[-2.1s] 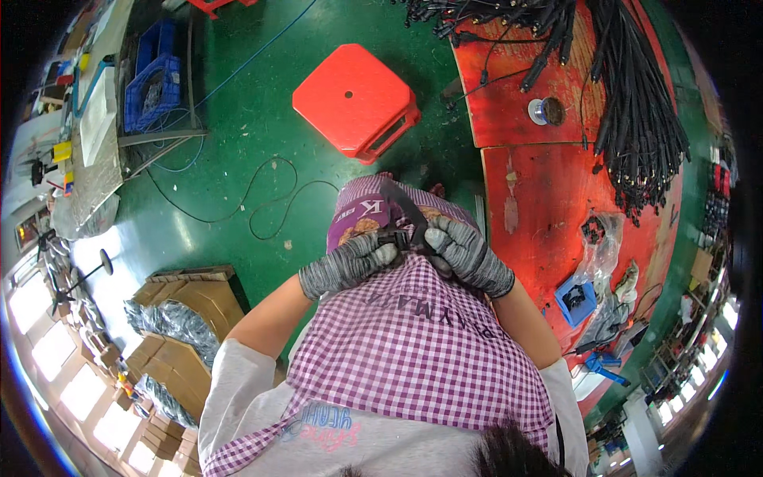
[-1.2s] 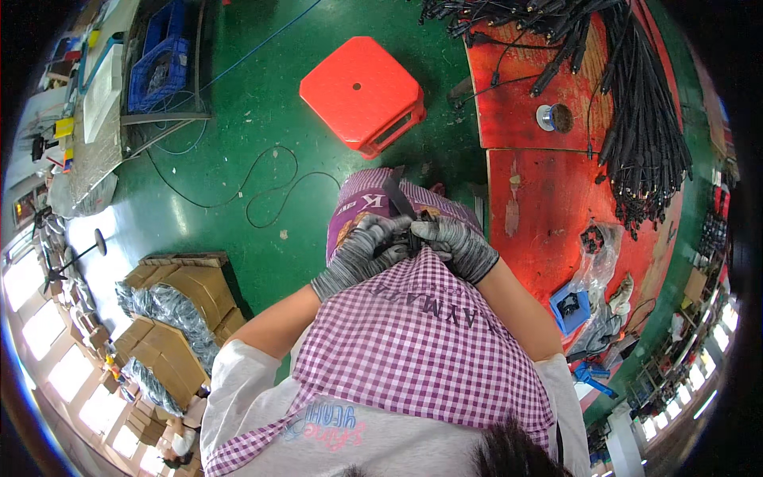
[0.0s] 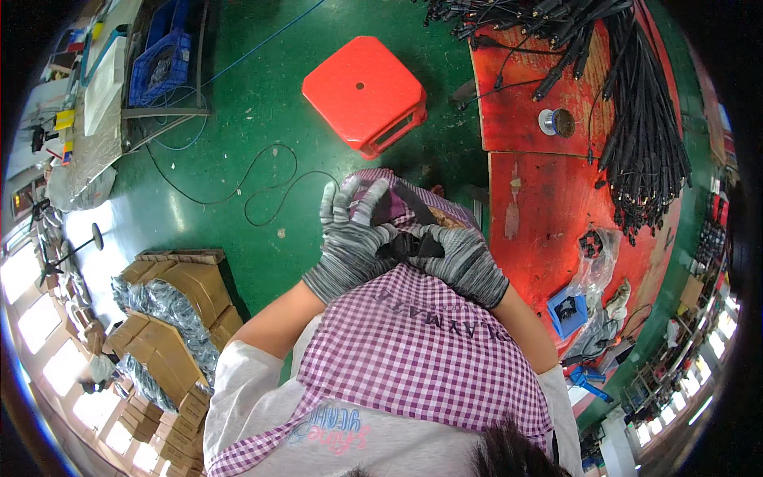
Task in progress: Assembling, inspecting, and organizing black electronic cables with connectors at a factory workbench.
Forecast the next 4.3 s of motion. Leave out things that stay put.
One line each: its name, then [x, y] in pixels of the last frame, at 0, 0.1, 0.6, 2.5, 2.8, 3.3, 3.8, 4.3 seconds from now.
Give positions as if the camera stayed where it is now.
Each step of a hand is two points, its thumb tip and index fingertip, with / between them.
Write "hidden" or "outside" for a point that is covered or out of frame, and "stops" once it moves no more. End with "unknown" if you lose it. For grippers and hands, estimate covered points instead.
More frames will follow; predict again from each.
left hand: [386, 236]/[383, 203] [391, 253]/[396, 226] [401, 253]/[406, 262] [353, 237]/[351, 220] [342, 229]/[337, 212] [342, 221]/[340, 207] [267, 442]/[314, 413] [294, 360]/[313, 337]
right hand: [415, 262]/[416, 240] [417, 264]/[416, 239] [420, 263]/[423, 237] [387, 208]/[397, 208] [388, 213]/[396, 202] [416, 223]/[424, 221] [440, 271]/[444, 271] [428, 256]/[433, 257]

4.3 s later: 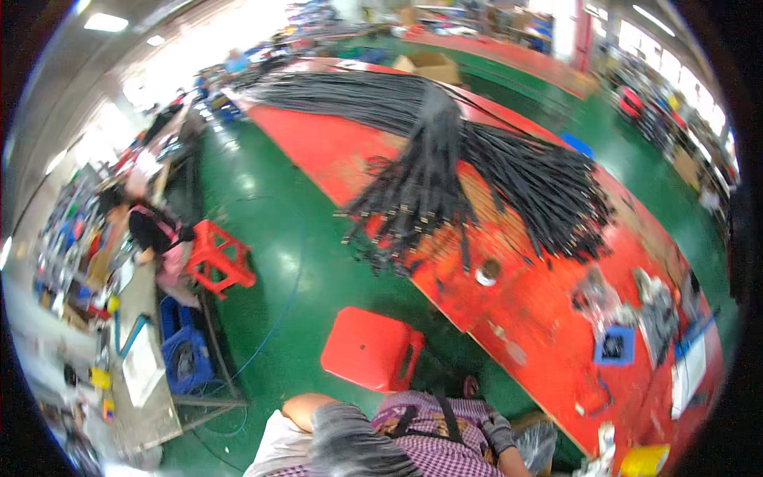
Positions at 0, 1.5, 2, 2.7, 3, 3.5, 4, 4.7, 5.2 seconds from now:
left hand: outside [378, 415]/[376, 420] [377, 417]/[376, 420] [385, 413]/[382, 416] [384, 417]/[381, 421] [374, 424]/[373, 427] [393, 428]/[391, 429] [402, 442]/[397, 445] [405, 448]/[402, 449]
right hand: [482, 418]/[488, 417] [482, 387]/[488, 386] [480, 376]/[486, 377] [485, 374]/[490, 374] [486, 382]/[491, 381] [497, 370]/[502, 366] [481, 297]/[498, 275] [476, 287]/[481, 273] [478, 285]/[483, 276]

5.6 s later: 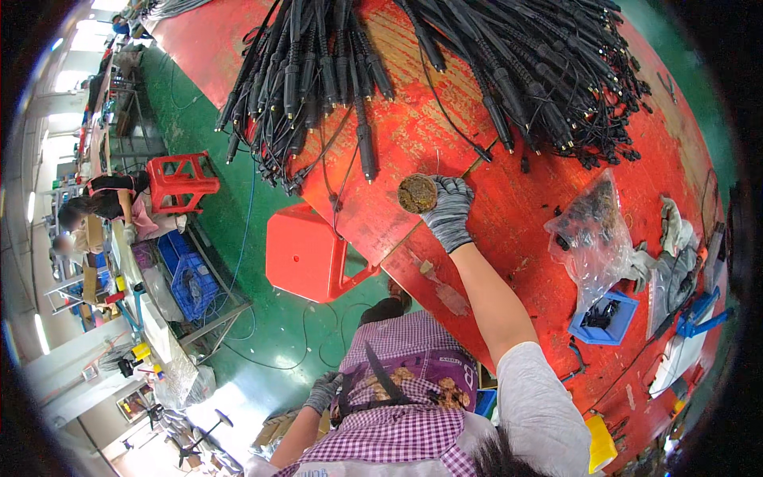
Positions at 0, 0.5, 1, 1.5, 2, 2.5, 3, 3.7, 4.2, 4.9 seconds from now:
solder wire spool with brown top: [417, 193] [427, 234] [430, 359] [447, 417] [495, 434] [562, 454] [577, 420] [578, 418] [579, 416] [579, 428]
left hand: [341, 377]/[341, 376] [332, 340]/[329, 333] [416, 382]/[395, 344] [432, 430]/[444, 414] [449, 452]/[475, 445] [404, 362]/[409, 351] [356, 356]/[354, 345] [364, 382]/[360, 371] [361, 394]/[355, 386] [322, 379]/[321, 373]
right hand: [418, 202]/[430, 187] [426, 246]/[442, 223] [431, 348]/[451, 339] [441, 400]/[463, 396] [479, 421]/[502, 420] [553, 439]/[561, 435] [569, 407]/[574, 405] [570, 402]/[576, 402] [570, 412]/[574, 409] [545, 451]/[546, 450]

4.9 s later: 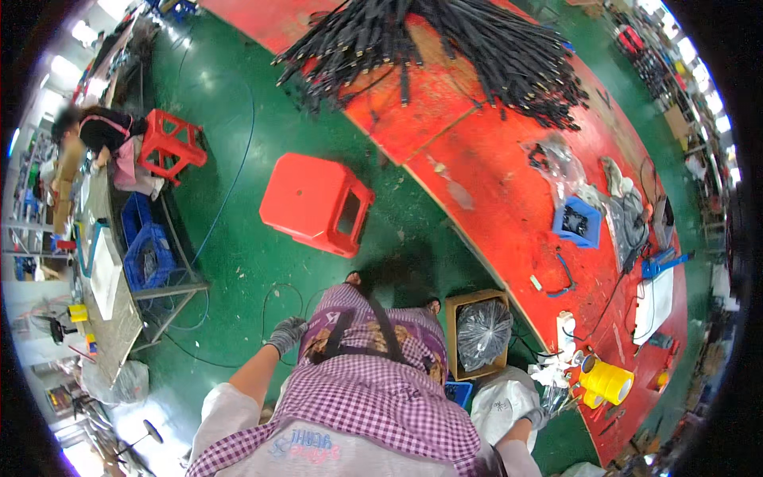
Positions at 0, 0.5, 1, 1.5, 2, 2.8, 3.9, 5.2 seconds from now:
bundle of black cables with connectors: [355, 42] [355, 42] [355, 42] [355, 42] [355, 42] [374, 43] [443, 29] [430, 55]
left hand: [300, 331]/[299, 327] [253, 342]/[255, 342] [256, 314]/[257, 312] [270, 159]/[267, 150] [278, 57]/[279, 58] [314, 68]/[317, 77] [421, 31]/[445, 48] [364, 82]/[369, 79]
right hand: [545, 408]/[546, 410] [414, 299]/[417, 296] [395, 274]/[397, 274] [397, 187]/[399, 186] [394, 124]/[399, 133] [346, 76]/[355, 84] [485, 59]/[480, 54] [445, 122]/[454, 117]

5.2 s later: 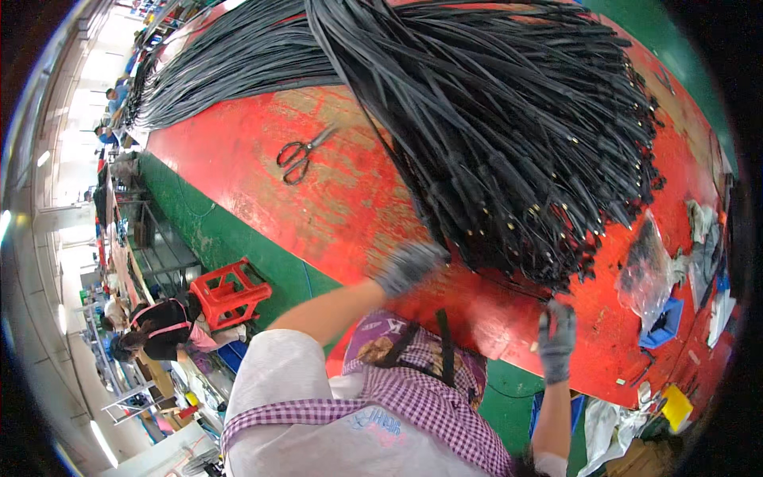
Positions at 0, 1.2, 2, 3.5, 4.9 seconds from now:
bundle of black cables with connectors: [477, 155] [477, 155] [477, 155] [477, 155] [482, 172]
black-handled scissors: [302, 154] [531, 360] [637, 364] stops
left hand: [411, 255]/[414, 246] [478, 380]/[490, 365] [513, 343]/[515, 326] [403, 352]/[396, 342] [492, 191]/[476, 169]
right hand: [539, 316]/[547, 303] [530, 376]/[531, 361] [621, 341]/[643, 335] [545, 379]/[552, 373] [551, 375]/[552, 370]

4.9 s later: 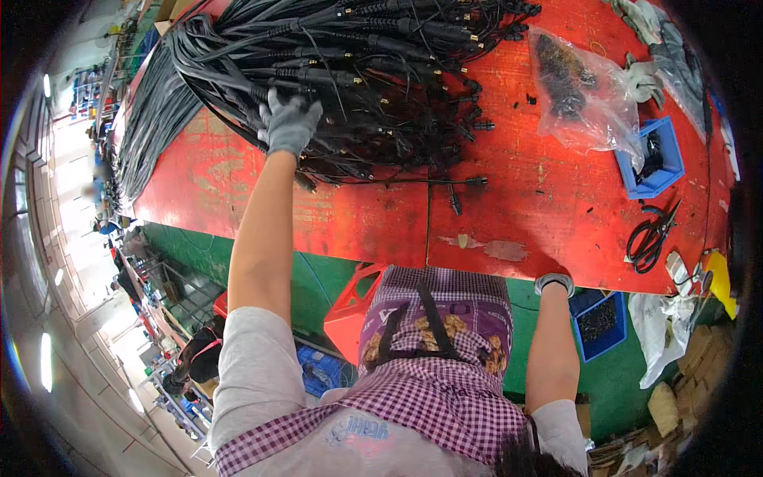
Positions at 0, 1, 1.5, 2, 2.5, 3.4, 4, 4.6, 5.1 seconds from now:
bundle of black cables with connectors: [328, 95] [317, 117] [322, 112] [315, 121] [312, 129] [316, 153] [291, 165] [304, 148] [277, 141]
left hand: [318, 108]/[300, 100] [300, 210]/[289, 199] [330, 166]/[344, 171] [353, 188]/[347, 182] [326, 200]/[321, 206] [293, 228]/[307, 214] [218, 253]/[229, 246] [270, 260]/[274, 250] [256, 212]/[277, 200]
right hand: [541, 275]/[546, 268] [330, 149]/[367, 135] [372, 153]/[383, 146] [387, 98]/[389, 86] [405, 71]/[398, 62] [328, 188]/[334, 172] [263, 142]/[273, 143] [342, 195]/[350, 195] [332, 232]/[339, 213]

